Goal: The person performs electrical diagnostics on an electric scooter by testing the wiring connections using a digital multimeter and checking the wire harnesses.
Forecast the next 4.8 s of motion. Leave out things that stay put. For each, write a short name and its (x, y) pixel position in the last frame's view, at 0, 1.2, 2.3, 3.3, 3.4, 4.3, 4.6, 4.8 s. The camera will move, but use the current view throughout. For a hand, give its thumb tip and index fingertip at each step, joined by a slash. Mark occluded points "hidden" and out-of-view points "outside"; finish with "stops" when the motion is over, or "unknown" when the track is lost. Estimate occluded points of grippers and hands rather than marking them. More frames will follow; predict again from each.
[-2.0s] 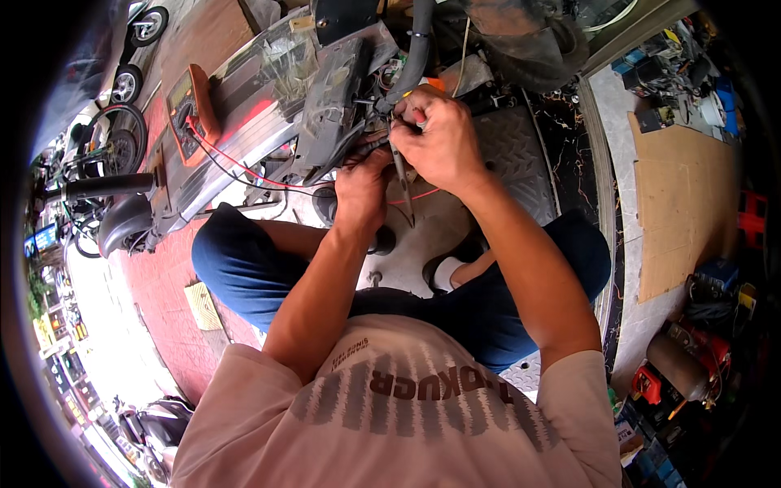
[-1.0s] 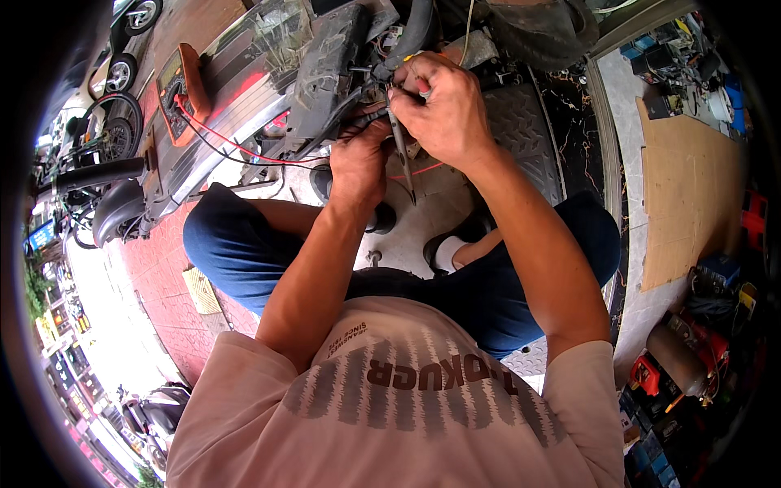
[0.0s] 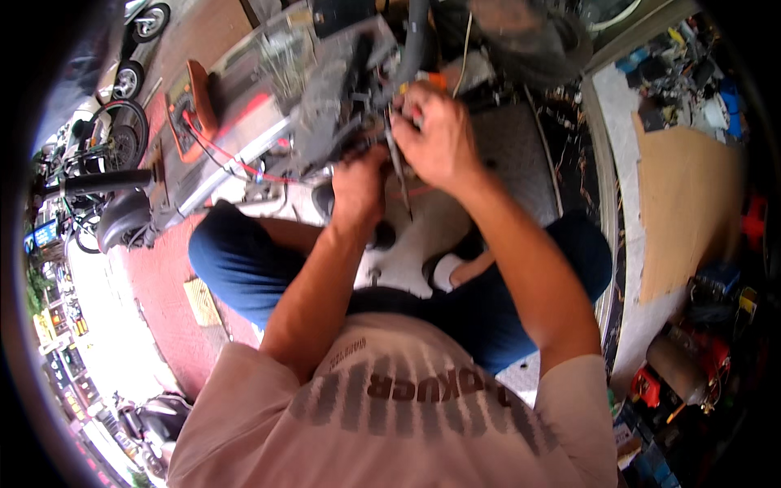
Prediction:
grey multimeter probe with black lead: (398, 166) (409, 159) (399, 168) (401, 167) (401, 167) (414, 163) (418, 170) (426, 170)
left hand: (387, 161)/(393, 154) (402, 144)/(397, 134) (385, 138)/(392, 123) unknown

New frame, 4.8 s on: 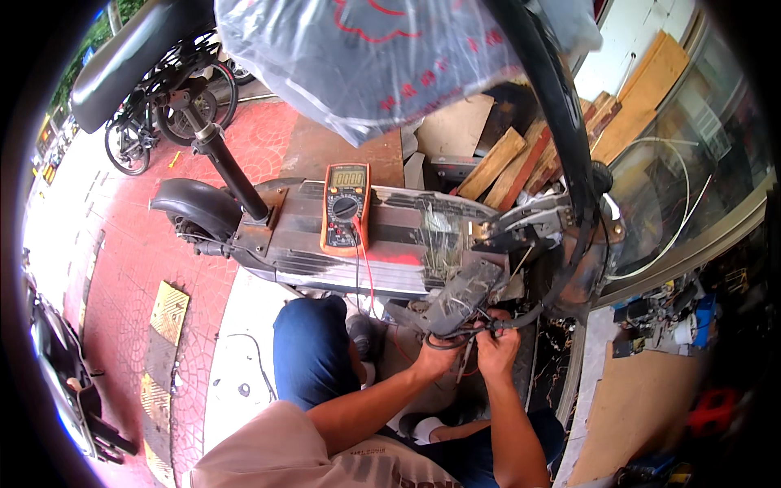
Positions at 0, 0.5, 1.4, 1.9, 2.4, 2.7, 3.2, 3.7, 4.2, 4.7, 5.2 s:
grey multimeter probe with red lead: (498, 332) (505, 330) (517, 327) (511, 323) (510, 322) (514, 323) (508, 355) (501, 348) (532, 339) (472, 368) (533, 335)
grey multimeter probe with black lead: (465, 357) (474, 353) (468, 354) (456, 351) (457, 354) (459, 353) (459, 357) (461, 357) (458, 352) (456, 338) (452, 348)
right hand: (479, 326)/(486, 319) (484, 323)/(487, 318) (492, 320)/(496, 323) (491, 316)/(501, 329) (492, 314)/(502, 329) (495, 315)/(502, 327) (488, 354)/(499, 354) (487, 349)/(499, 354) (512, 329)/(514, 336) (465, 373)/(473, 377) (528, 337)/(529, 333)

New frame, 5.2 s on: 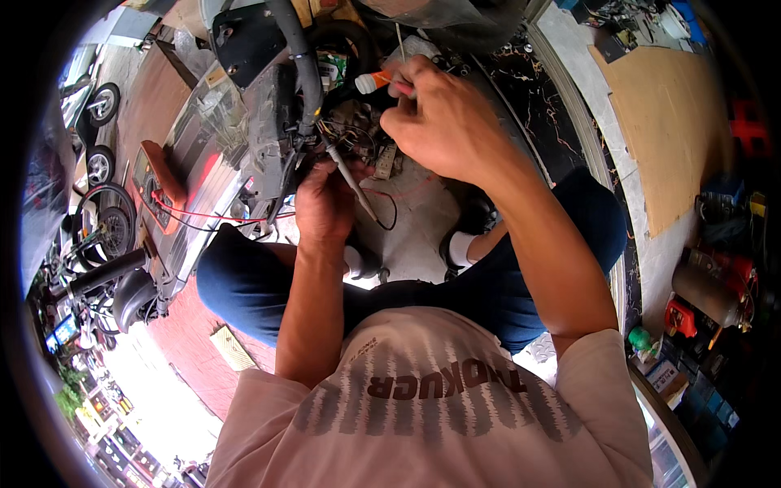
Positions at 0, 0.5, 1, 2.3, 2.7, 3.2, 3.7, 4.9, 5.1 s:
grey multimeter probe with red lead: (410, 91) (393, 81) (397, 78) (390, 71) (375, 76) (343, 98) (384, 69) (351, 57) (364, 54)
grey multimeter probe with black lead: (351, 181) (346, 182) (343, 186) stops
left hand: (329, 158)/(337, 144) (325, 161)/(328, 143) (319, 162)/(329, 145) (315, 165)/(328, 144) stops
right hand: (395, 101)/(409, 92) (395, 91)/(399, 86) (391, 96)/(390, 77) (381, 65)/(378, 74) (346, 65)/(346, 54) (322, 111)/(329, 78) (368, 80)/(381, 65) (335, 56)/(341, 42) (337, 50)/(338, 52)

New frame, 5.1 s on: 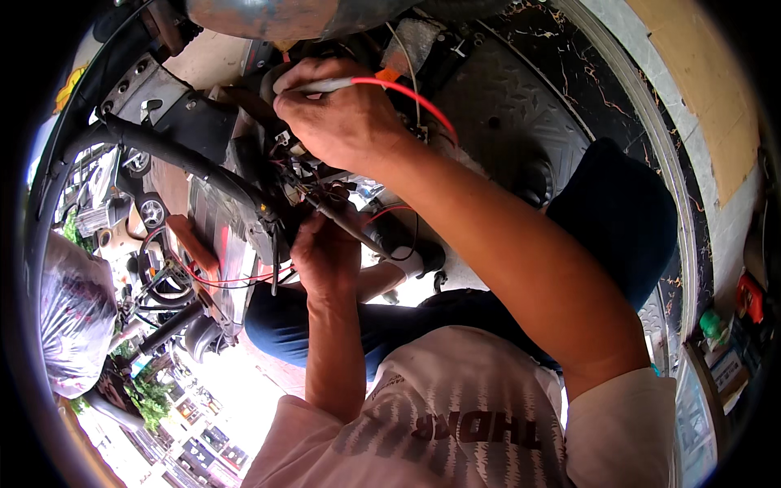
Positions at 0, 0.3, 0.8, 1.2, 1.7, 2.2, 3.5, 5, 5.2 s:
grey multimeter probe with red lead: (317, 87) (326, 86) (325, 91) (320, 103) (334, 127) (369, 131) (342, 128) hidden (326, 128)
grey multimeter probe with black lead: (351, 228) (351, 226) (355, 224) (351, 223) (361, 216) (388, 191) (366, 217) (355, 240) (356, 241)
left hand: (314, 214)/(327, 187) (315, 212)/(328, 185) (318, 213)/(327, 189) (317, 215)/(329, 188) (331, 209)/(341, 190) (368, 187)/(364, 170) (335, 206)/(337, 189) (325, 213)/(343, 203) (327, 212)/(344, 202)
right hand: (281, 100)/(290, 96) (278, 121)/(291, 120) (277, 127)/(295, 127) (283, 140)/(295, 131) (288, 147)/(294, 139) (318, 145)/(316, 127) (294, 146)/(304, 137) unknown

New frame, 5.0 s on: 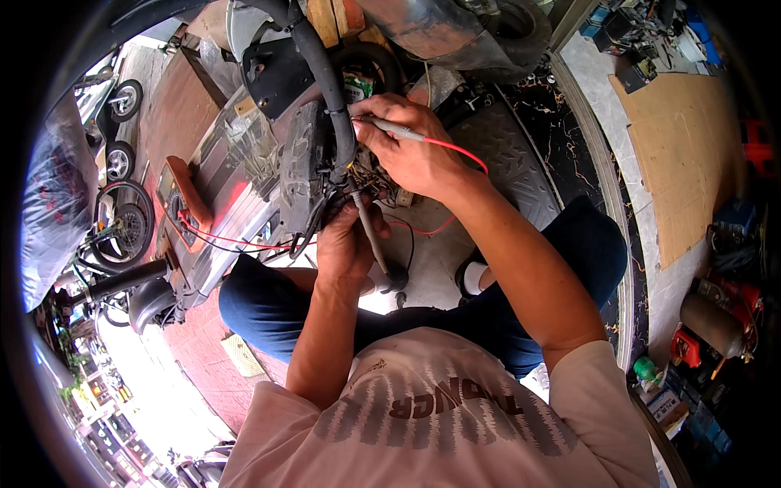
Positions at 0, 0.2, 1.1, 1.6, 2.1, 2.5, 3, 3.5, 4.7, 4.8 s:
grey multimeter probe with red lead: hidden (392, 128) (435, 111) (454, 164) (440, 183) (436, 188) (436, 192) (437, 185) (431, 193) (431, 192)
grey multimeter probe with black lead: (370, 232) (370, 232) (367, 233) (366, 233) (365, 233) (366, 234) (377, 234) (395, 228) (367, 232) (367, 231)
left hand: (351, 200)/(367, 197) (352, 200)/(367, 197) (352, 203)/(367, 198) (352, 205)/(365, 199) (354, 203)/(365, 202) (353, 203)/(365, 201) (361, 204)/(373, 200) (380, 196)/(384, 184) (366, 196)/(366, 196) (366, 196)/(367, 196)

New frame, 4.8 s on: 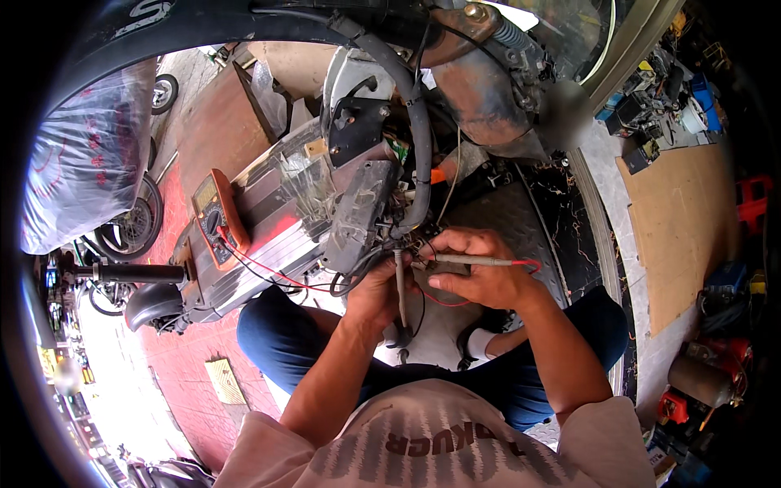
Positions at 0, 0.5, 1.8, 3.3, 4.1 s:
grey multimeter probe with red lead: (469, 259) (480, 257) (460, 260) (480, 239) (456, 248)
grey multimeter probe with black lead: (400, 285) (412, 288) (392, 285) (395, 282) (412, 275)
left hand: (405, 254)/(404, 254) (407, 258)/(411, 254) (391, 255)/(400, 253) (387, 253)/(401, 250) (398, 245)/(409, 240)
right hand: (438, 274)/(436, 255) (437, 263)/(438, 253) (433, 267)/(435, 255) (451, 238)/(444, 225) (424, 240)/(419, 227)

